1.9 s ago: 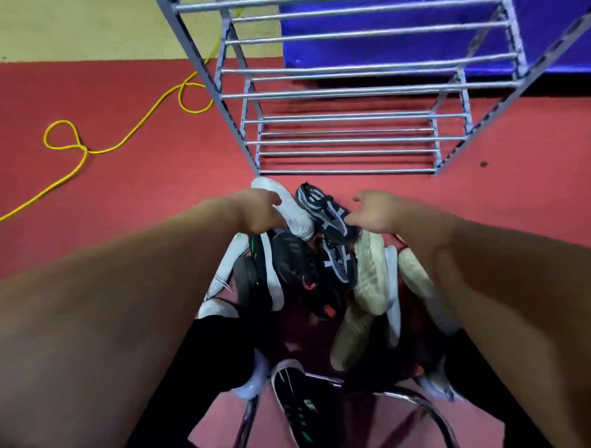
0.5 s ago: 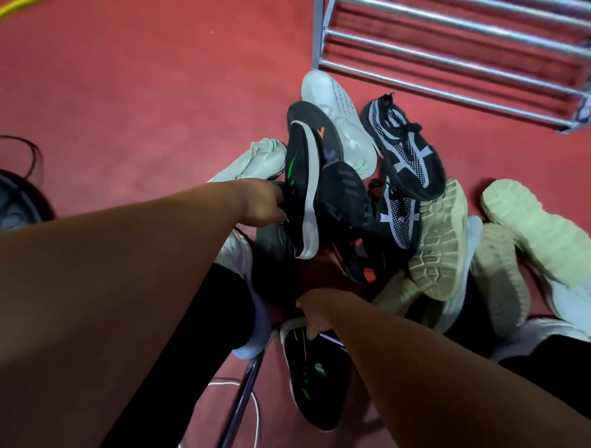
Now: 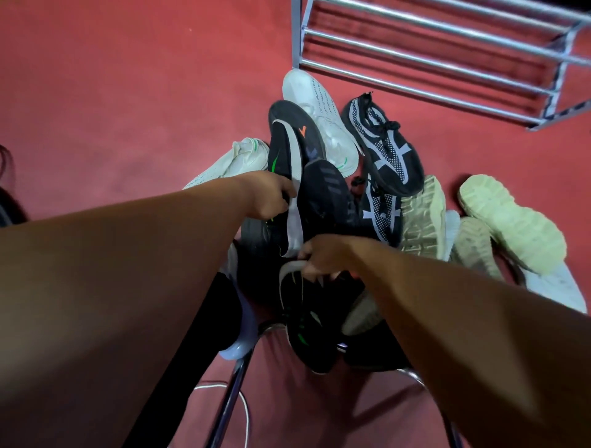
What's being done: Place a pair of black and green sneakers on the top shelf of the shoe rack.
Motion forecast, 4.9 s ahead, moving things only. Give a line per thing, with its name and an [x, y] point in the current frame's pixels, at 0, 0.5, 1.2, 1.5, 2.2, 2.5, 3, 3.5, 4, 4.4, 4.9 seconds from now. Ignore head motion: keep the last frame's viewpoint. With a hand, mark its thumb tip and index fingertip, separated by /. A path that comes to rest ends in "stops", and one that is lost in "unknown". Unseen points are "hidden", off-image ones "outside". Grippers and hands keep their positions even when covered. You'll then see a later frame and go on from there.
black and green sneaker: [286, 180] [287, 188] [289, 184] [289, 184] [286, 182] [285, 184] [276, 181] [254, 226] [256, 242] [252, 239] [266, 253]
black and green sneaker: [309, 319] [333, 219] [331, 204] [330, 205] [330, 204] [326, 207] [320, 225] [311, 223] [311, 223] [312, 217] [322, 221]
left hand: [283, 202]/[295, 192] [277, 183]/[271, 187] [289, 187]/[280, 195] [289, 191]/[277, 200] [287, 205]/[283, 214] [287, 201]/[277, 205] [276, 202]/[267, 210] [252, 218]/[249, 225] [247, 244]/[248, 246] [254, 255]/[252, 258] [280, 258]/[276, 255]
right hand: [310, 277]/[305, 274] [336, 170]/[331, 167] [316, 193]/[340, 170] [324, 202]/[352, 181] [330, 227]/[358, 212] [316, 247]/[334, 230] [307, 270]/[314, 245] [276, 351]/[287, 345] [269, 281]/[276, 283] [283, 248]/[287, 248] [286, 260]/[288, 250]

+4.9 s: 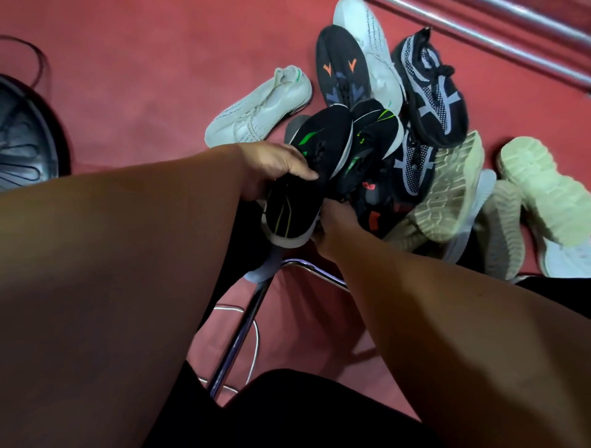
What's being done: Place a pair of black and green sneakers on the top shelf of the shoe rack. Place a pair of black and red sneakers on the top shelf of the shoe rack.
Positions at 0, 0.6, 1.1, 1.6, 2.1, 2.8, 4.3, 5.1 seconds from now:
black and green sneaker: [307, 174] [343, 33] hidden hidden hidden hidden hidden hidden
black and green sneaker: [367, 148] [431, 94] hidden hidden hidden hidden hidden hidden
left hand: [317, 184]/[314, 180] [348, 7]/[347, 4] unknown
right hand: [316, 195]/[318, 187] [409, 131]/[409, 125] unknown

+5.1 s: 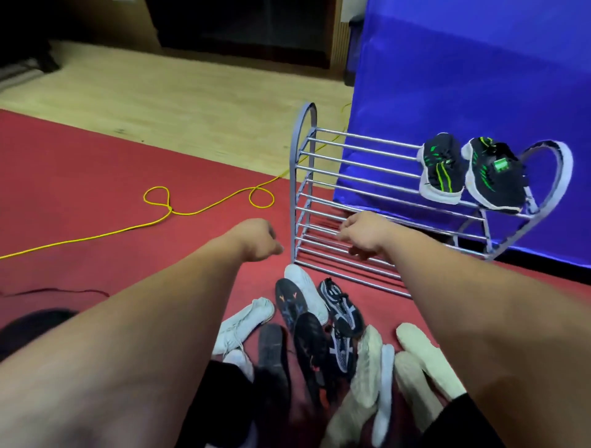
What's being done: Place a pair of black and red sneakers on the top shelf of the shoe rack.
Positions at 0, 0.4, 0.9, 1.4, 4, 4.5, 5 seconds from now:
black and red sneaker: [314, 357] [314, 357] [314, 357] [299, 354] [279, 290] [373, 311] [377, 351]
left hand: [283, 248]/[271, 243] [277, 284]/[270, 284] [283, 310]/[282, 315] [281, 334]/[280, 336] [273, 303]/[278, 303] [360, 319]/[358, 318] [365, 350]/[364, 351]
right hand: [340, 238]/[341, 239] [327, 284]/[327, 286] [325, 331]/[322, 334] [301, 329]/[305, 328] [345, 316]/[340, 320] [431, 353]/[427, 352] [402, 424]/[402, 428]

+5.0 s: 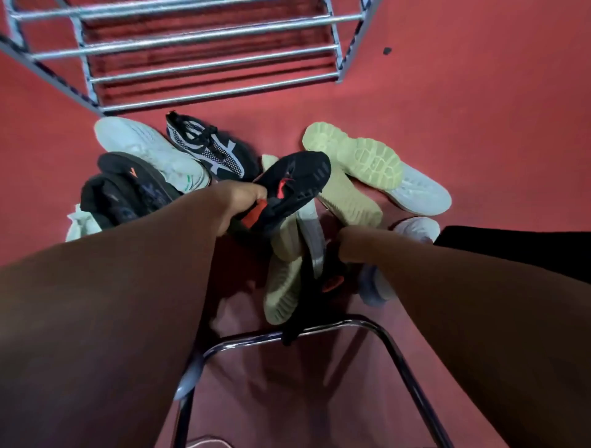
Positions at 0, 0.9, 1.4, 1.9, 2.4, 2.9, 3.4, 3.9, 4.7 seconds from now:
black and red sneaker: [284, 191] [278, 191] [273, 181] [249, 151] [250, 156] [189, 168] hidden hidden hidden
black and red sneaker: [319, 291] [321, 287] [326, 281] [315, 214] [307, 216] [303, 185] hidden hidden hidden
left hand: [265, 203]/[262, 207] [258, 211]/[257, 212] [254, 195]/[258, 194] [252, 162]/[255, 171] [246, 184]/[253, 181] [171, 150]/[171, 174] unknown
right hand: [339, 253]/[340, 252] [353, 268]/[339, 252] [316, 231]/[329, 227] [348, 127]/[349, 131] [303, 258]/[307, 260] [316, 176]/[305, 177] unknown

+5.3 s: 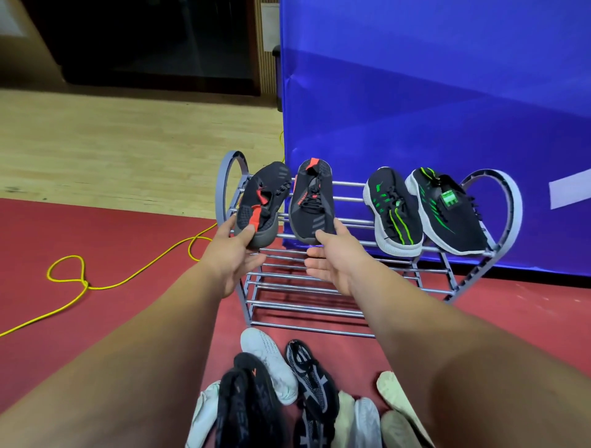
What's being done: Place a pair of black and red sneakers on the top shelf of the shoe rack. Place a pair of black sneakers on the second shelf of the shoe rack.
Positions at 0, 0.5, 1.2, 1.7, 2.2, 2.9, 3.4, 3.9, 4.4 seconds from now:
black sneaker with orange marks: [264, 397] [264, 397] [264, 397] [264, 397] [264, 397] [264, 397] [261, 387] [260, 384] [297, 393]
left hand: [252, 227]/[238, 216] [291, 240]/[287, 243] [470, 266]/[446, 246] [338, 340]/[329, 299] [262, 370]/[249, 351] [217, 403]/[215, 404] [235, 436]/[233, 438] [242, 436]/[239, 433] [230, 420]/[236, 419]
right hand: [319, 233]/[333, 220] [388, 226]/[380, 245] outside [451, 356]/[461, 347] [358, 373]/[361, 360] [288, 416]/[295, 422] [276, 434]/[284, 429] [274, 416]/[276, 421] [301, 376]/[310, 386]

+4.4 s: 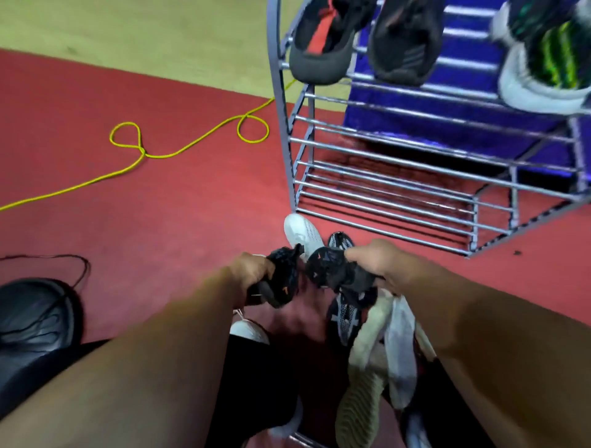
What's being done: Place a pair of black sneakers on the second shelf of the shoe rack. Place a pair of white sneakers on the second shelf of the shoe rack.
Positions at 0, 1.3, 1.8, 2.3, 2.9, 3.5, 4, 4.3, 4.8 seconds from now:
black sneaker with orange marks: [340, 271] [557, 182] [540, 161] [554, 163] [547, 161] [547, 161] [543, 163] stops
black sneaker with orange marks: [280, 275] [480, 175] [490, 149] [497, 151] [495, 152] [488, 151] stops
left hand: [268, 280]/[275, 280] [434, 218]/[447, 193] [465, 170]/[476, 148] [504, 192]/[468, 164] [486, 193]/[475, 155] [485, 185]/[468, 144] [484, 192]/[471, 152] [463, 216]/[437, 157] [411, 268]/[410, 216]
right hand: [346, 258]/[354, 268] [572, 220]/[562, 215] [548, 176]/[539, 172] [564, 169]/[569, 169] [530, 182]/[569, 174] [532, 180]/[552, 174] [545, 205]/[575, 183] [523, 229]/[551, 198] [516, 277]/[535, 243]

